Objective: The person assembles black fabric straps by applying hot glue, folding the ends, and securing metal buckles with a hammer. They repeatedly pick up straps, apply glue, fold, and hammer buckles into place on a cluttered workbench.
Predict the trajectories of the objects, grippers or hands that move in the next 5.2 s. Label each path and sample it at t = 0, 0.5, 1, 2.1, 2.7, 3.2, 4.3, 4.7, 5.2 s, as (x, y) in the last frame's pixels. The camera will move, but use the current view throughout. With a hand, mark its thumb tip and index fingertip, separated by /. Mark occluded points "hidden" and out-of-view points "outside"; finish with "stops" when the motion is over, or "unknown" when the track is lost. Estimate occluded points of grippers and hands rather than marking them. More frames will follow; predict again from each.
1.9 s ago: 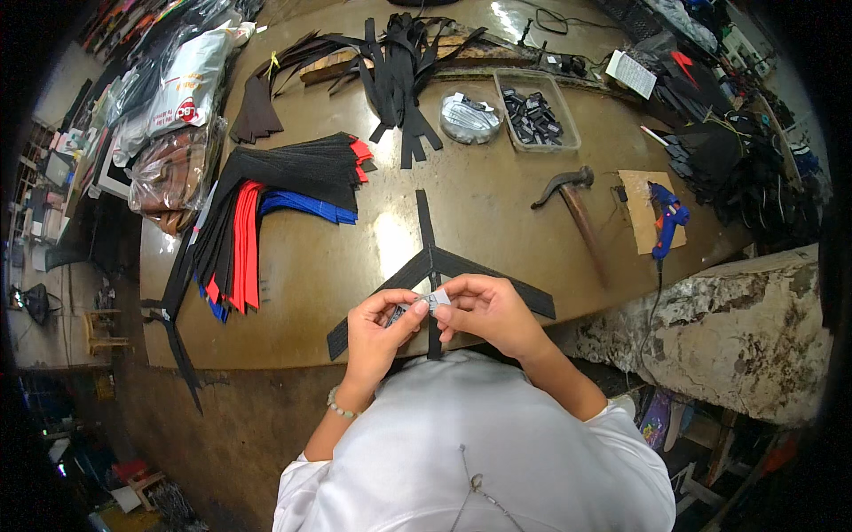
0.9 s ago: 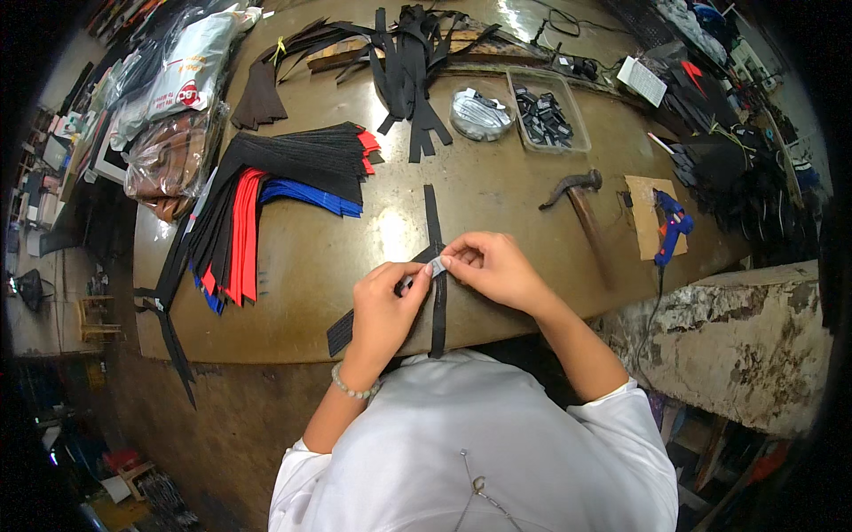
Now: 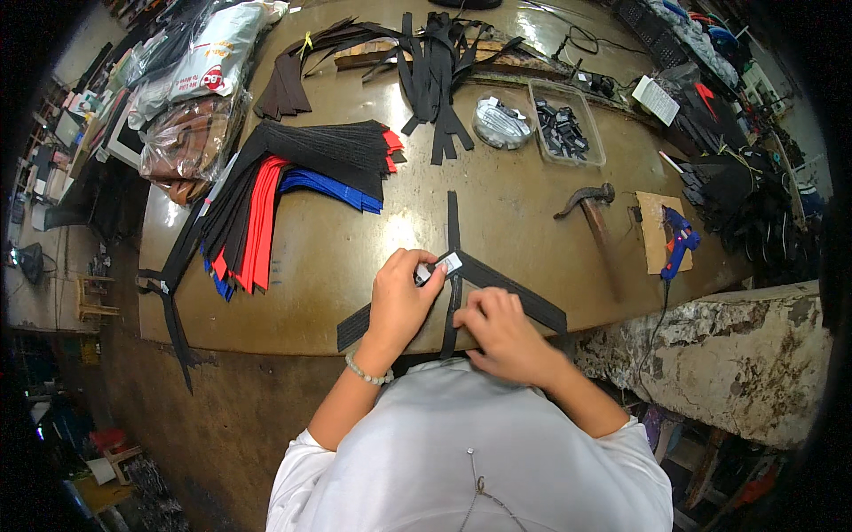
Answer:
claw hammer: (594, 221) (594, 221) (594, 221) (491, 282) (600, 237) stops
black V-shaped strap assembly: (454, 261) (456, 262) (457, 259) (447, 259) (307, 180) (165, 283) stops
small white label: (450, 263) (449, 263) (443, 268) (440, 262) (243, 281) (162, 289) stops
small bunch of white labels: (422, 273) (426, 277) hidden hidden (316, 193) hidden (395, 106) (390, 290) hidden
long narrow black strap: hidden hidden hidden hidden hidden hidden (421, 86) (433, 229) (419, 239)
left hand: (442, 270)/(431, 261) (443, 272)/(440, 264) (453, 272)/(444, 256) (426, 278)/(421, 262) (283, 220)/(275, 207) (162, 291)/(155, 294) (422, 95)/(409, 98) (421, 279)/(412, 283) (431, 338)/(426, 326)
right hand: (472, 351)/(459, 319) (476, 265)/(461, 254) (465, 243)/(452, 238) (489, 305)/(505, 291) (596, 254)/(601, 238) outside (523, 233)/(502, 224) (421, 204)/(407, 202) (417, 154)/(426, 141)

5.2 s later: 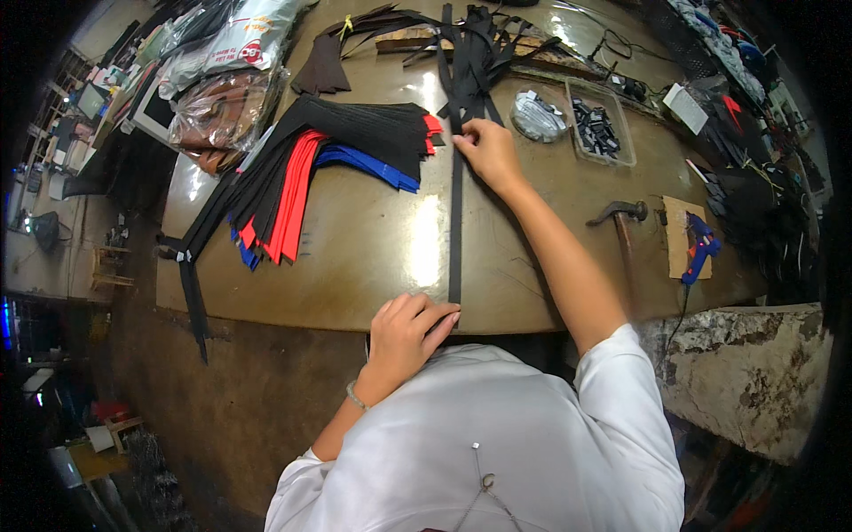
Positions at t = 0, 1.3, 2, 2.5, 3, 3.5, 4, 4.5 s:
blue hot glue gun: (702, 245) (512, 228) (628, 176) (697, 236) stops
small bunch of white labels: hidden hidden (396, 309) (407, 260) (429, 166) (425, 229) (428, 232) hidden
black V-shaped fabric piece: hidden hidden hidden (303, 106) (479, 168) (459, 225) (459, 226) (485, 243)
left hand: (457, 321)/(453, 309) (462, 338)/(460, 315) (430, 303)/(416, 278) (301, 127)/(292, 111) (426, 173)/(438, 122) (450, 228)/(437, 217) (451, 233)/(441, 213) (447, 240)/(448, 232)
right hand: (453, 140)/(463, 128) (515, 247)/(529, 209) (632, 205)/(640, 177) (687, 260)/(691, 265) (510, 186)/(493, 140) (474, 230)/(474, 217) (474, 240)/(469, 223) (667, 229)/(690, 233)

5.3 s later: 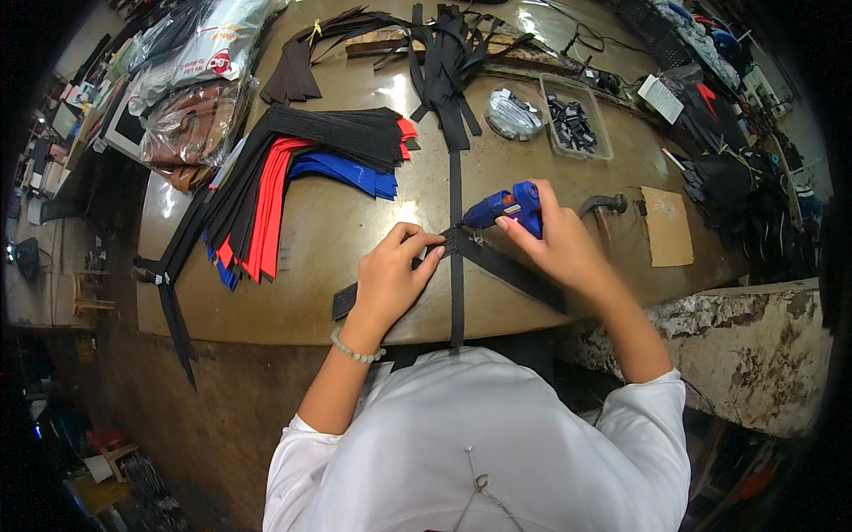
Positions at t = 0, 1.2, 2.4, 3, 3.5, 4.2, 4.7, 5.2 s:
blue hot glue gun: (510, 207) (680, 229) stops
small bunch of white labels: hidden hidden (426, 294) (431, 263) (435, 263) (440, 272) (440, 270) hidden
long narrow black strap: (455, 215) (455, 215) (455, 215) (455, 215) (455, 215) (470, 236) (468, 221) (469, 212)
small black tag: hidden (568, 134) (471, 277) (456, 258) (460, 251) (461, 252) hidden hidden
left hand: (440, 253)/(438, 243) (449, 270)/(443, 262) (468, 286)/(463, 282) (452, 257)/(442, 253) (460, 258)/(453, 247) (458, 264)/(457, 256) (463, 264)/(457, 251) (466, 268)/(466, 241)
right hand: (503, 225)/(522, 190) (570, 136)/(575, 132) (481, 284)/(469, 270) (568, 178)/(572, 176) (500, 344)/(484, 315) (485, 261)/(478, 251) (474, 245)/(476, 239) (487, 233)/(487, 221)

